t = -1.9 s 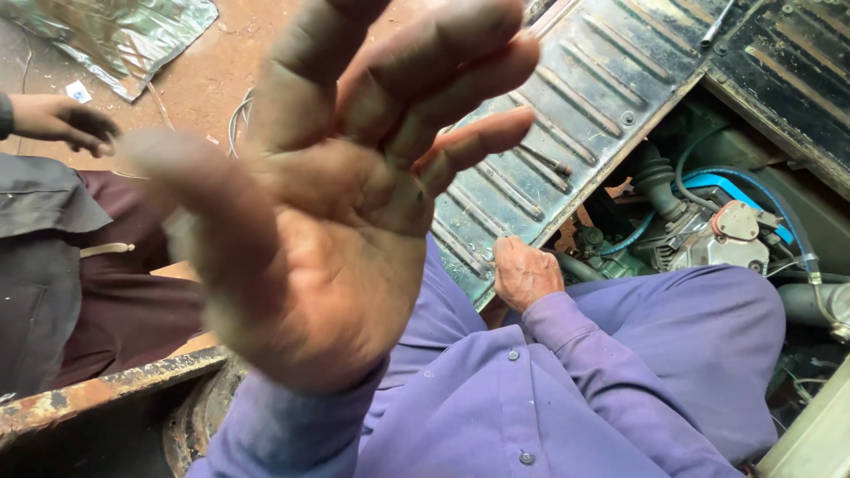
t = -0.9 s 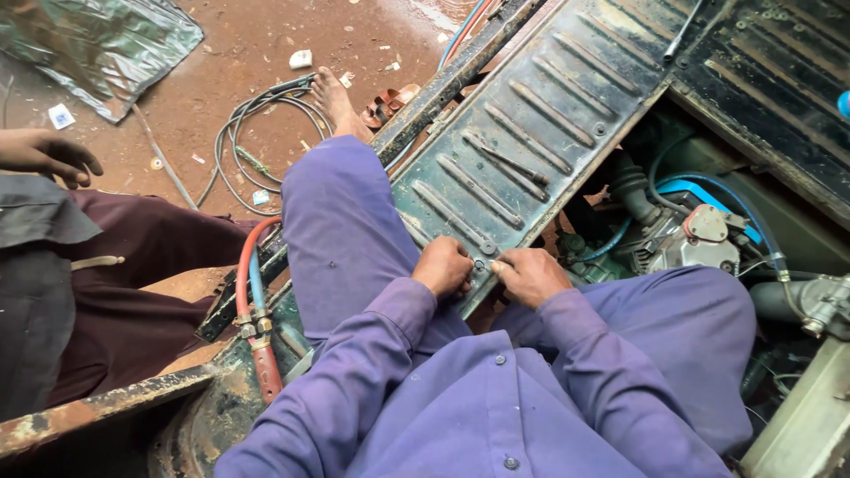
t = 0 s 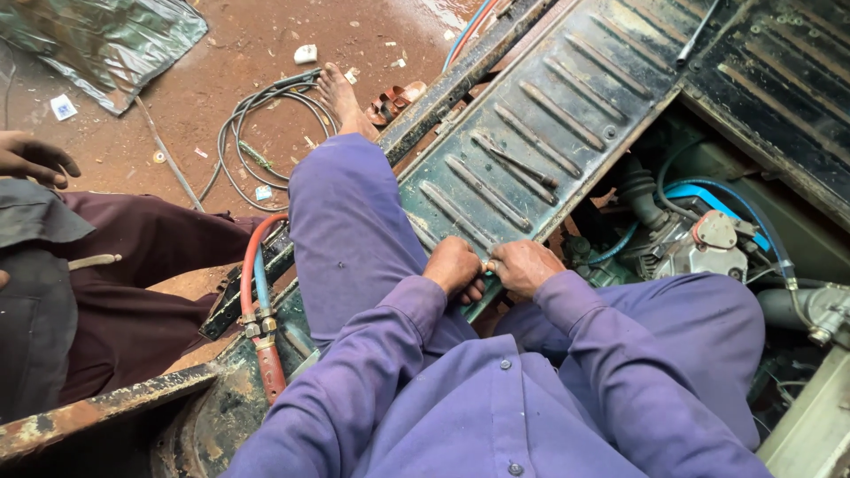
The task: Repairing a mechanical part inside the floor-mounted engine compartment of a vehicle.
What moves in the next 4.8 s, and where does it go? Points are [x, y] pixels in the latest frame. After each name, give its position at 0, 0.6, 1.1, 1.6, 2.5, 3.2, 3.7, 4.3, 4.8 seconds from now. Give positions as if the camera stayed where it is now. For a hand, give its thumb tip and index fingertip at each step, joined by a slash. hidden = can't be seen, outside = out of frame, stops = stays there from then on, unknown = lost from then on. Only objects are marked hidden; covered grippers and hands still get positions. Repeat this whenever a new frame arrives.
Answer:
left hand: [484, 264]/[484, 275] [482, 263]/[484, 271] [480, 262]/[484, 263] [481, 262]/[485, 261] [486, 261]/[487, 262] [483, 254]/[485, 260] [479, 256]/[479, 264] [476, 253]/[482, 258] [472, 246]/[474, 261]
right hand: [490, 265]/[495, 264] [497, 278]/[499, 281] [488, 266]/[494, 260] [489, 267]/[490, 274] [490, 265]/[499, 264] [486, 276]/[484, 257] [488, 272]/[493, 266] stops

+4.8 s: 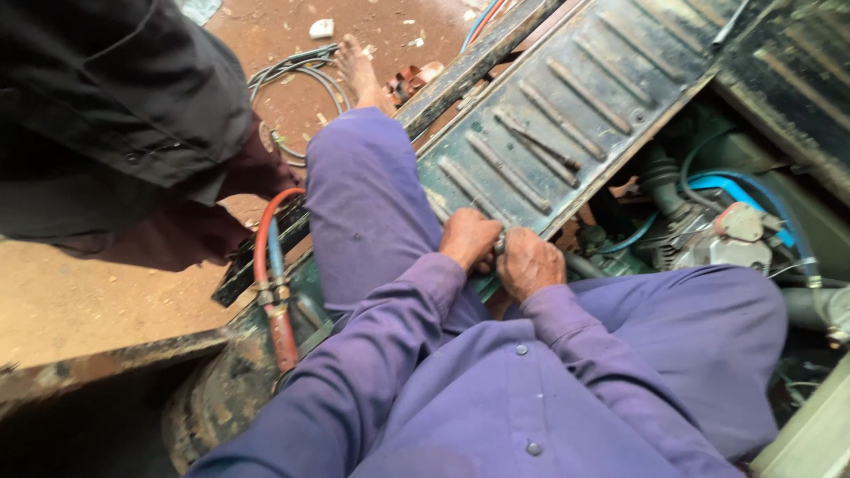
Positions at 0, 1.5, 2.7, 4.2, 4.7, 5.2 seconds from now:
small silver wrench: [501, 244] [498, 249] [501, 251] [511, 258] stops
left hand: [494, 227]/[496, 242] [488, 230]/[484, 228] [484, 234]/[484, 230] [487, 240]/[485, 236] [492, 245]/[499, 254] [499, 246]/[502, 256]
right hand: [507, 248]/[514, 244] [502, 249]/[511, 247] [511, 253]/[505, 245] [511, 262]/[508, 249] stops

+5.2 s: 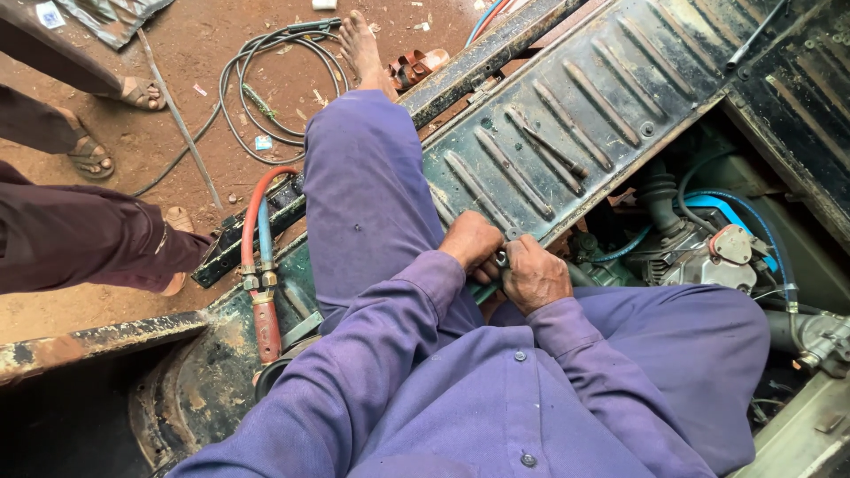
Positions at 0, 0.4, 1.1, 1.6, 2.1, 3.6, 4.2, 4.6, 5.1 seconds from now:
small silver wrench: [502, 258] [503, 261] [502, 253] [503, 252] [508, 253] [514, 254] [524, 245] [518, 246] [506, 252]

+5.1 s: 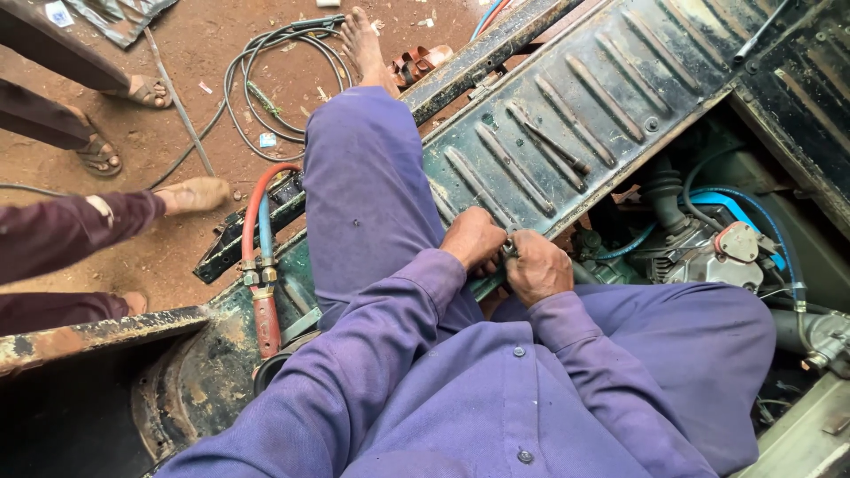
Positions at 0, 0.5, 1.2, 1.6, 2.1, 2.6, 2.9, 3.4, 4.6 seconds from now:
small silver wrench: [509, 248] [508, 247] [506, 247] [505, 249] [504, 247] [513, 245] [523, 236] [515, 249] [510, 248]

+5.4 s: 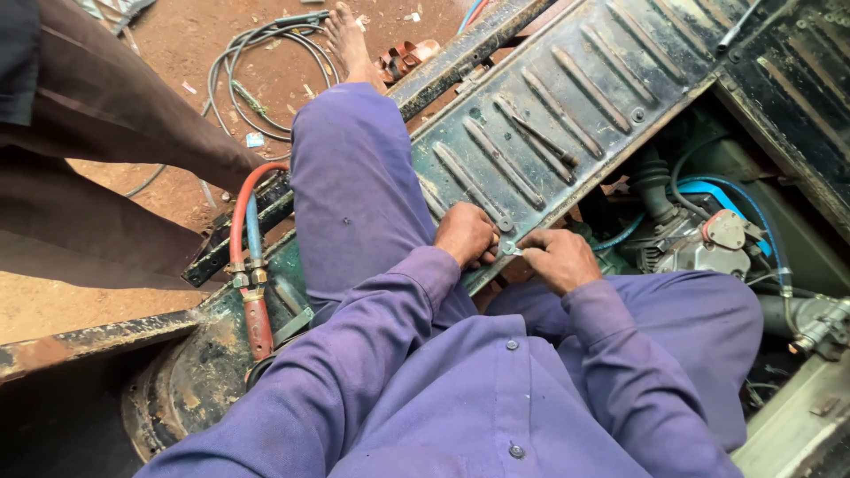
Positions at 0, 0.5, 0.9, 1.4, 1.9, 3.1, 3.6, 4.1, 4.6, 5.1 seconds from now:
small silver wrench: [514, 250] [506, 240] [505, 243] [519, 279] hidden [499, 233] [495, 234] [494, 237] [500, 230] [499, 238]
left hand: [496, 234]/[502, 235] [496, 234]/[501, 234] [496, 233]/[501, 234] [497, 234]/[500, 238] [494, 230]/[496, 240] [493, 216]/[492, 238] [504, 207]/[492, 242] [503, 208]/[492, 242] [498, 209]/[493, 242] [494, 214]/[495, 236]
right hand: [528, 254]/[522, 246] [523, 239]/[513, 234] [520, 247]/[512, 241] [512, 262]/[507, 265] [522, 241]/[524, 242] [495, 242]/[511, 246] [492, 241]/[508, 243] [492, 242]/[508, 239] [496, 243]/[508, 234] [506, 250]/[504, 236]

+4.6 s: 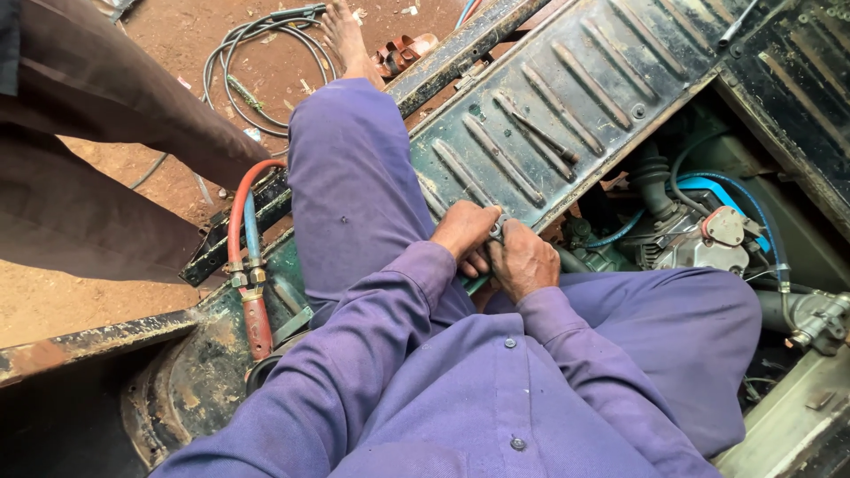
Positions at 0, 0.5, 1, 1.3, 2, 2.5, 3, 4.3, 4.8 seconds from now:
left hand: [496, 209]/[491, 243] [492, 214]/[493, 236] [485, 227]/[492, 236] [484, 231]/[486, 247] [482, 230]/[483, 242] [488, 236]/[493, 238] [487, 233]/[493, 235] [490, 228]/[495, 232] [492, 229]/[495, 232]

